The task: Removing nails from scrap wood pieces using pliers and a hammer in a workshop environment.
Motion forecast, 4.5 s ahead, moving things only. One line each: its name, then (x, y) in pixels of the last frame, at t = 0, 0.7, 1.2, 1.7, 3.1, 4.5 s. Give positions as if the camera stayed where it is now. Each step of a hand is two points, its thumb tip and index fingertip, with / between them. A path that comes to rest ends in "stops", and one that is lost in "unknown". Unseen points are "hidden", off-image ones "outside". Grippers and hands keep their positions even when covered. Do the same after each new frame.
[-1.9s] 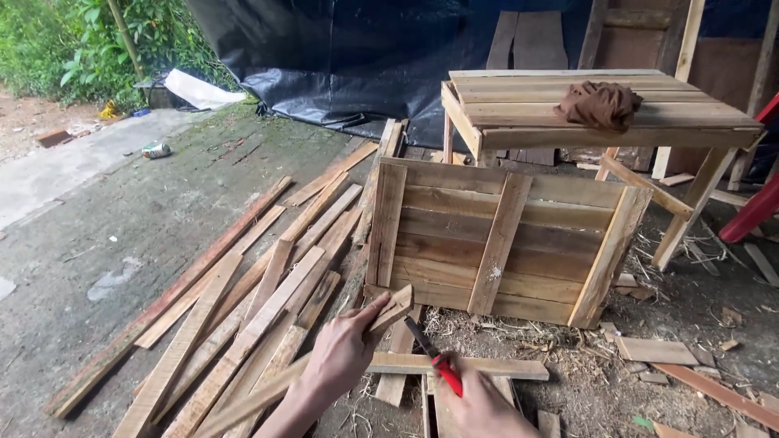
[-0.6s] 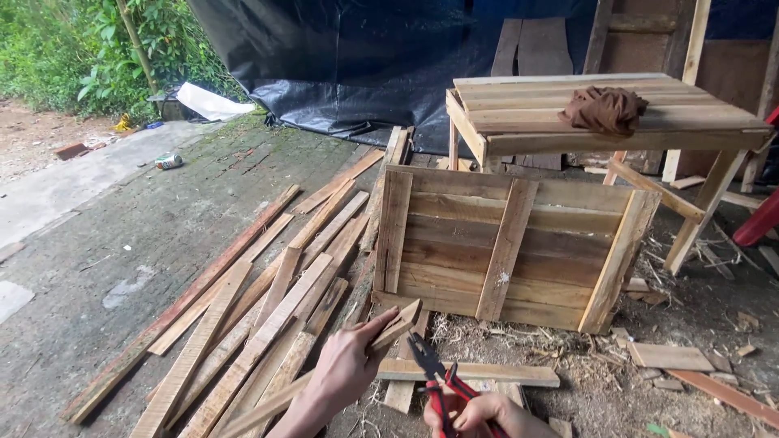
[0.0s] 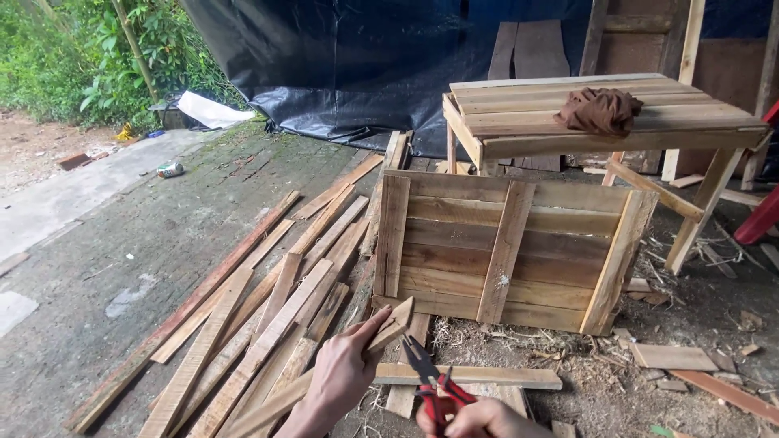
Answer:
red-handled pliers: (432, 382) (440, 379) (435, 386) (429, 365) (429, 379) (440, 367)
left hand: (379, 343)/(387, 304) (380, 346)/(384, 317) (377, 347)/(381, 320) (373, 341)/(373, 313) (373, 347)/(373, 319) (376, 346)/(371, 320)
right hand: (453, 427)/(433, 410) (455, 422)/(438, 411) (441, 416)/(430, 408) (433, 390)/(430, 389) (442, 413)/(421, 396) (452, 397)/(449, 375)

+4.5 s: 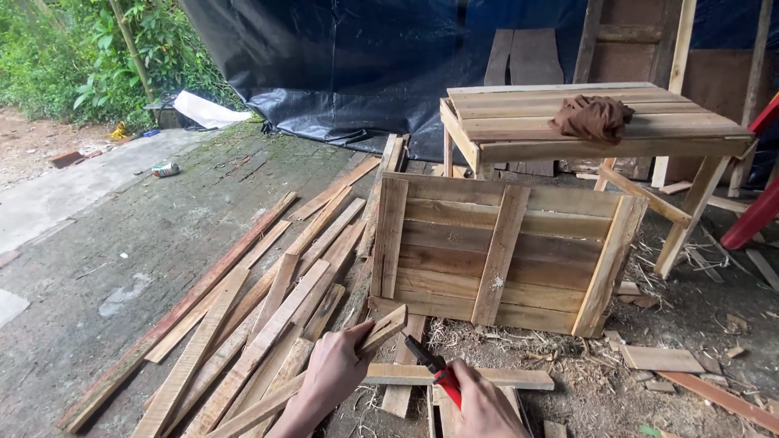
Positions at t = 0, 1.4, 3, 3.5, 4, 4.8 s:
red-handled pliers: (438, 369) (474, 387) hidden hidden outside outside
short wide wooden plank with split end: (299, 383) (329, 377) hidden hidden hidden hidden
small nail: hidden hidden (399, 362) (397, 395) (426, 399) hidden
left hand: (375, 346)/(370, 321) (330, 341)/(332, 360) (395, 362)/(408, 345) (403, 382)/(421, 366) (405, 370)/(423, 363) (414, 380)/(423, 374)
right hand: (450, 398)/(447, 376) (479, 409)/(472, 388) unknown

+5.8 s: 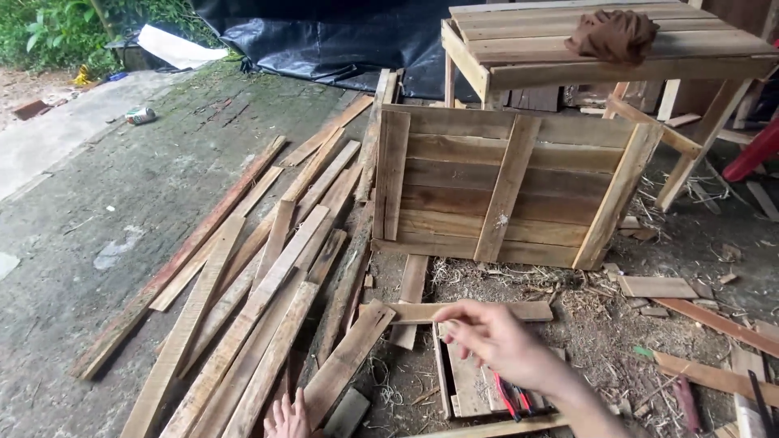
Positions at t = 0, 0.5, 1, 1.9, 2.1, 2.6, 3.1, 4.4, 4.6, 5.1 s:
short wide wooden plank with split end: (341, 367) (364, 338) (458, 291) (495, 304) (492, 304) (488, 309) (482, 316) (500, 300) (495, 302) (452, 292)
left hand: (325, 434)/(298, 387) (346, 405)/(328, 376) (394, 372)/(376, 317) (501, 276)/(505, 264) (498, 275)/(501, 263) (495, 277)/(500, 266) (478, 289)/(475, 288) (431, 286)/(410, 310) (420, 310)/(416, 311) (376, 301)/(386, 303)
right hand: (452, 334)/(436, 326) (470, 336)/(460, 333) (528, 275)/(520, 275) (500, 285)/(502, 271) (499, 281)/(507, 260) (488, 290)/(486, 275) (479, 298)/(472, 288) (483, 334)/(481, 263) (485, 334)/(473, 270) (473, 317)/(469, 259)

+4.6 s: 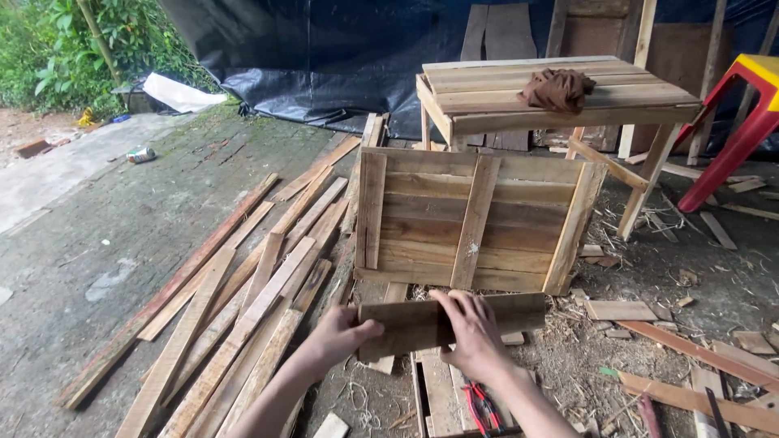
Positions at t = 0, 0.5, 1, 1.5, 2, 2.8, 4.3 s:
short wide wooden plank with split end: (448, 322) (410, 314) (388, 299) (431, 287) (499, 273) (424, 324) (488, 318)
left hand: (381, 331)/(379, 333) (342, 323)/(353, 326) (324, 326)/(314, 336) (344, 327)/(349, 334) (333, 304)/(345, 304) (358, 239)/(368, 237) (349, 377)/(340, 355)
right hand: (446, 355)/(433, 295) (434, 339)/(426, 284) (427, 309)/(423, 317) (465, 266)/(442, 268) (460, 287)/(462, 274) (432, 344)/(427, 324) (474, 318)/(486, 306)

